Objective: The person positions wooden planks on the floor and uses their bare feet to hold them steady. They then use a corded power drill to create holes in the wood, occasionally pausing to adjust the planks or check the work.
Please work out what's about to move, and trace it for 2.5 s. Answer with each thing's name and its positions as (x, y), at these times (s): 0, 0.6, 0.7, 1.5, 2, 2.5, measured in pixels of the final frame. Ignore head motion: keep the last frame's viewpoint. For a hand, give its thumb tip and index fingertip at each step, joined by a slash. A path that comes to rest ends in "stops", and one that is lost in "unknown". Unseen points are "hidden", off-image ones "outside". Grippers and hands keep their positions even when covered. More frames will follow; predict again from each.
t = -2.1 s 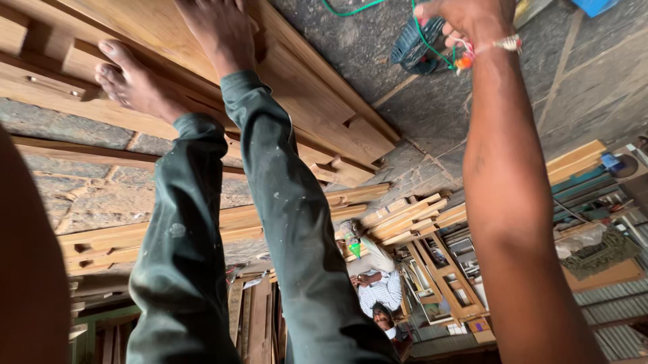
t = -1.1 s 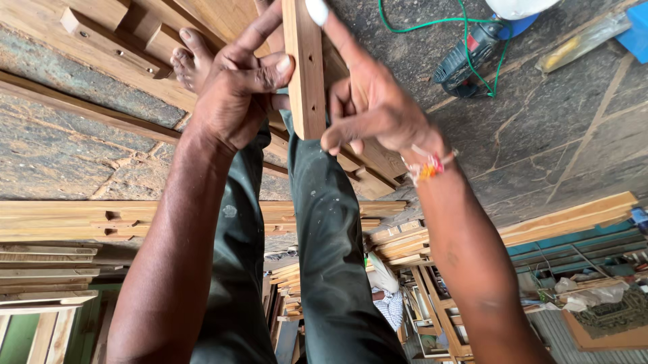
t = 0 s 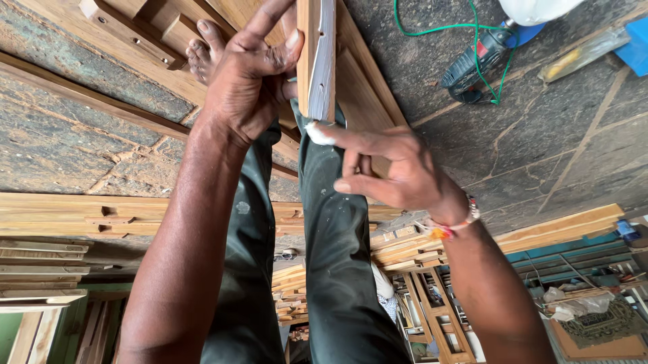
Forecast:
short wooden block with drilled holes: (317, 45) (332, 61) (328, 55) (323, 56) (313, 64) (315, 65)
left hand: (297, 46)/outside (310, 54)/outside (308, 57)/(311, 0) (299, 53)/(306, 5) (286, 58)/(299, 17) (288, 64)/(299, 17)
right hand: (339, 185)/(324, 132) (354, 92)/outside (348, 109)/(338, 20) (340, 126)/(354, 93) (410, 37)/(360, 20) (402, 20)/outside

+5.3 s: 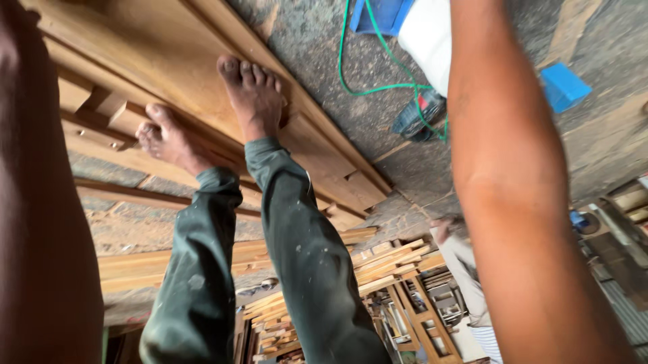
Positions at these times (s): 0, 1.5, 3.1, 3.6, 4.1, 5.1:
teal power drill with green cord: (420, 114) (420, 114) (420, 114) (420, 114) (415, 115) (362, 250)
white plastic glue jar: (428, 40) (428, 40) (442, 55) hidden hidden hidden
left hand: outside (196, 29)/(215, 27) (115, 33)/(123, 18) (100, 20)/outside (96, 30)/(96, 14) (339, 184)/(347, 189)

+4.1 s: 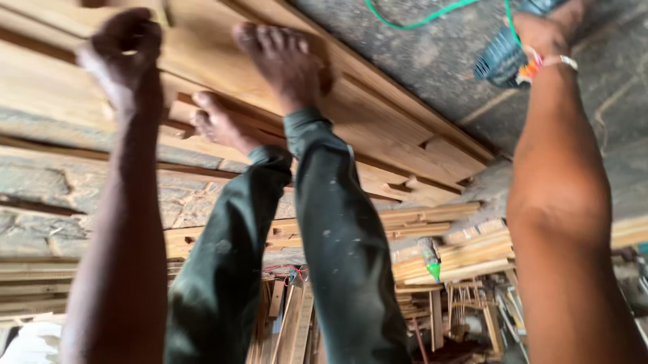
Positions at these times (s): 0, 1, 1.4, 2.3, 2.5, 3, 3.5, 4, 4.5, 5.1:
teal power drill with green cord: (514, 49) (384, 231) (342, 234) (359, 226) (395, 245) (451, 331) outside outside outside outside
left hand: (147, 31)/(143, 16) (359, 157)/(373, 161) (311, 165)/(324, 175) (314, 188)/(325, 204) (257, 181)/(283, 184) (336, 115)/(338, 99) (172, 221)/(207, 185) (172, 154)/(194, 126) (109, 174)/(118, 159) (45, 163)/(53, 155)
right hand: (502, 5)/outside (350, 277)/(403, 240) (308, 282)/(444, 206) (316, 327)/(413, 207) (375, 336)/(456, 216) outside/(526, 310) outside outside outside outside

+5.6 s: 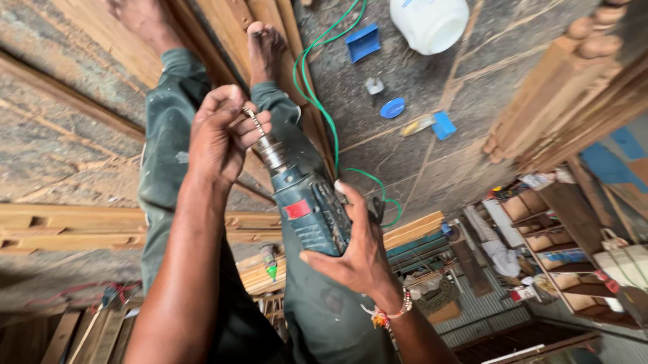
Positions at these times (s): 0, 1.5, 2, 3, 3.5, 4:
teal power drill with green cord: (307, 209) (296, 185) (322, 149) (329, 151) stops
left hand: (236, 98)/(235, 92) (243, 93)/(257, 98) (229, 9)/(208, 18) outside outside outside
right hand: (303, 256)/(343, 180) (332, 232)/(334, 210) (329, 205)/(337, 194) stops

